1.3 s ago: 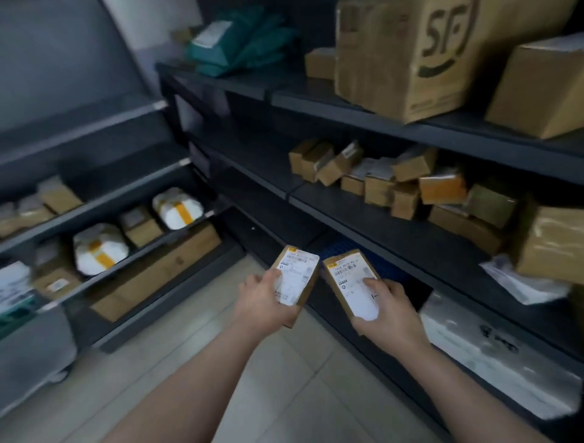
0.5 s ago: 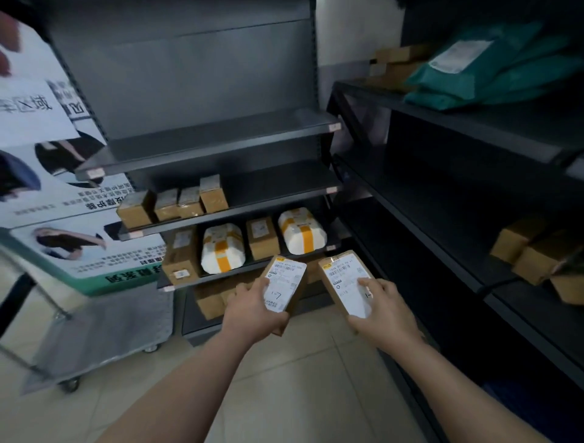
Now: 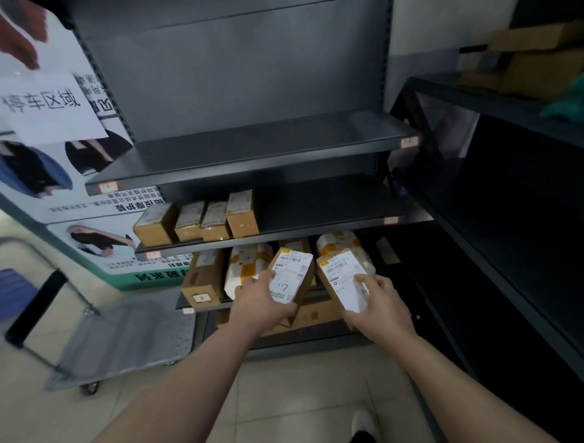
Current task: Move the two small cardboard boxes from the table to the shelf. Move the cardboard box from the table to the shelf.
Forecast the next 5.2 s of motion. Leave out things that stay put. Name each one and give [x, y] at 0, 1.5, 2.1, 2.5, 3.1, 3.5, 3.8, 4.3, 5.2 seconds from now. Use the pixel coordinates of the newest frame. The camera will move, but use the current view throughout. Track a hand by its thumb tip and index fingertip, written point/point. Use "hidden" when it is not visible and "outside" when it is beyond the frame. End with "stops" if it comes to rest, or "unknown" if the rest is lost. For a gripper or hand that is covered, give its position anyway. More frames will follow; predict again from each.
small cardboard box with white label: [290, 279] [278, 207] [275, 199] [275, 203] hidden hidden hidden hidden hidden
small cardboard box with white label: [344, 282] [306, 226] [309, 220] [313, 217] [313, 217] hidden hidden hidden hidden
left hand: [295, 305]/[272, 268] [278, 223]/[281, 201] [291, 215]/[293, 190] [332, 220]/[346, 206] [457, 406]/[497, 404] unknown
right hand: [343, 311]/[358, 273] [312, 212]/[299, 199] [322, 215]/[313, 199] [355, 244]/[367, 231] outside unknown

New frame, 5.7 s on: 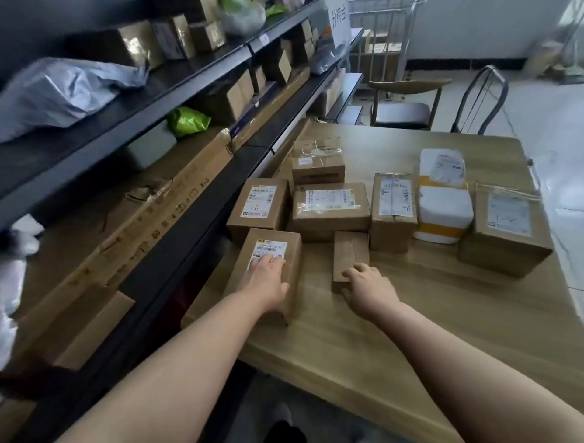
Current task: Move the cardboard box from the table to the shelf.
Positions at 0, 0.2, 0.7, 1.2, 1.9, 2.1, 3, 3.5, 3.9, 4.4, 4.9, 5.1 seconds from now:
cardboard box labeled 1-6: [266, 269] [269, 271] [273, 277] [301, 295] [297, 310] [268, 355] outside hidden hidden hidden hidden hidden
left hand: [287, 280]/[283, 260] [277, 268]/[278, 247] [273, 276]/[247, 242] [279, 295]/[270, 265] [270, 319]/[259, 290] [234, 377]/[219, 342] unknown
right hand: [342, 285]/[342, 270] [336, 274]/[333, 254] [326, 275]/[328, 261] [318, 293]/[332, 265] [318, 318]/[318, 282] [282, 372]/[284, 326] unknown

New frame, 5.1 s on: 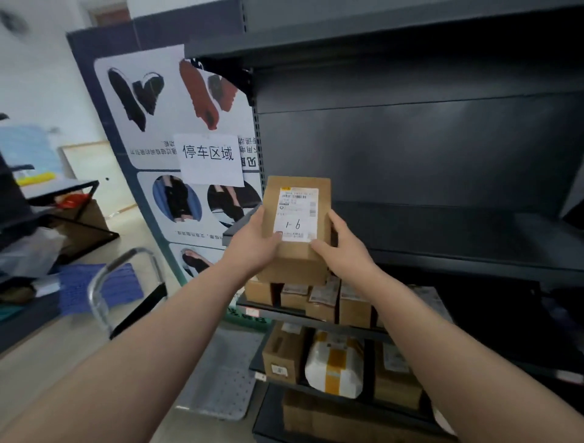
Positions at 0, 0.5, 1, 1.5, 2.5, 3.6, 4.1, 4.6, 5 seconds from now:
cardboard box labeled 1-6: [296, 227] [286, 212] [270, 201] [268, 199] hidden hidden hidden hidden hidden
left hand: [277, 230]/[265, 200] [266, 217]/[269, 199] [248, 201]/[256, 194] [251, 202]/[258, 188] outside unknown
right hand: [312, 236]/[331, 205] [300, 211]/[296, 197] [282, 201]/[278, 191] [283, 205]/[281, 185] outside unknown

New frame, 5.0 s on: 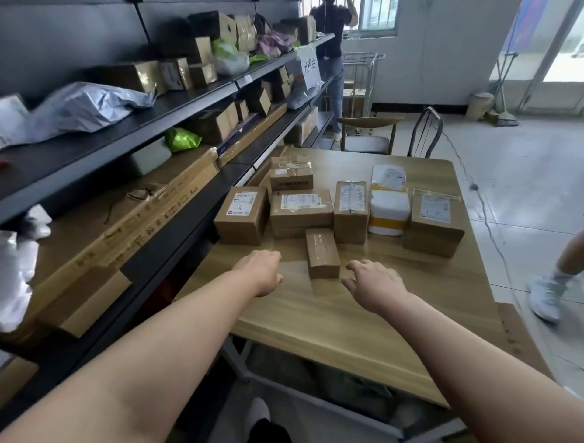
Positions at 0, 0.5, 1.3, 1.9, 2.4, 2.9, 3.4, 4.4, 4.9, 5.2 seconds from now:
cardboard box labeled 1-6: [242, 214] [242, 214] [246, 220] [254, 274] [256, 282] [258, 279] [198, 355] hidden hidden hidden
left hand: [282, 273]/[277, 257] [228, 222]/[227, 214] [228, 226]/[230, 209] [239, 292]/[235, 267] [243, 288]/[228, 261] [242, 286]/[225, 261] [191, 380]/[147, 364] unknown
right hand: [342, 275]/[349, 266] [261, 229]/[265, 222] [258, 228]/[253, 218] [269, 279]/[266, 280] [266, 285]/[271, 260] [265, 285]/[269, 259] [226, 360]/[205, 318] unknown

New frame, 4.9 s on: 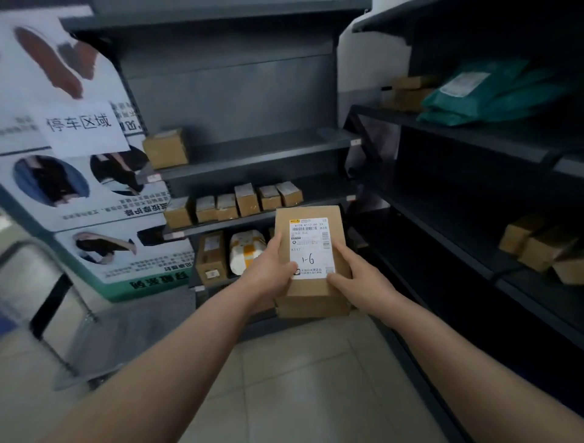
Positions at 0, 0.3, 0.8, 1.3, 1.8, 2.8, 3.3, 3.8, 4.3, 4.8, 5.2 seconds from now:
cardboard box labeled 1-6: [311, 259] [282, 199] [236, 157] [214, 138] [211, 137] hidden hidden hidden hidden hidden hidden
left hand: [294, 260]/[276, 224] [269, 202]/[250, 179] [226, 155]/[212, 139] [207, 146]/[202, 131] [201, 140]/[199, 128] [322, 183]/[330, 173] [514, 317]/[534, 307] outside unknown
right hand: [328, 271]/[333, 230] [296, 204]/[297, 177] [246, 157]/[248, 138] [223, 141]/[221, 127] [221, 138]/[218, 127] [345, 190]/[355, 181] [557, 356]/outside unknown

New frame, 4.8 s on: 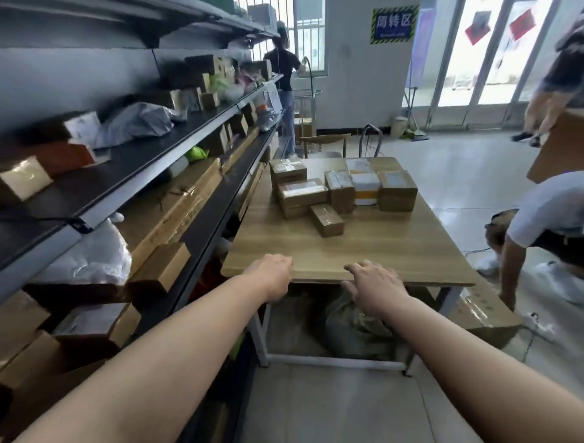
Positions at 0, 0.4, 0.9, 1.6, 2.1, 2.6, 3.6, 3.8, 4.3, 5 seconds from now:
taped cardboard box labeled 1-6: [303, 196] [303, 196] [303, 196] [302, 194] [304, 198] [301, 206] [300, 238] [300, 239] [300, 248] outside
left hand: [288, 275]/[290, 264] [299, 224]/[296, 219] [291, 199]/[290, 195] [288, 193]/[288, 192] [288, 186]/[284, 185] [287, 198]/[287, 190] [299, 242]/[284, 229] [299, 243]/[283, 229] [298, 256]/[281, 240] outside
right hand: [341, 279]/[344, 263] [341, 229]/[342, 220] [324, 211]/[326, 207] [301, 196]/[306, 190] [303, 199]/[299, 194] [300, 203]/[302, 200] [315, 233]/[310, 223] [315, 233]/[310, 221] [316, 244]/[308, 230] outside

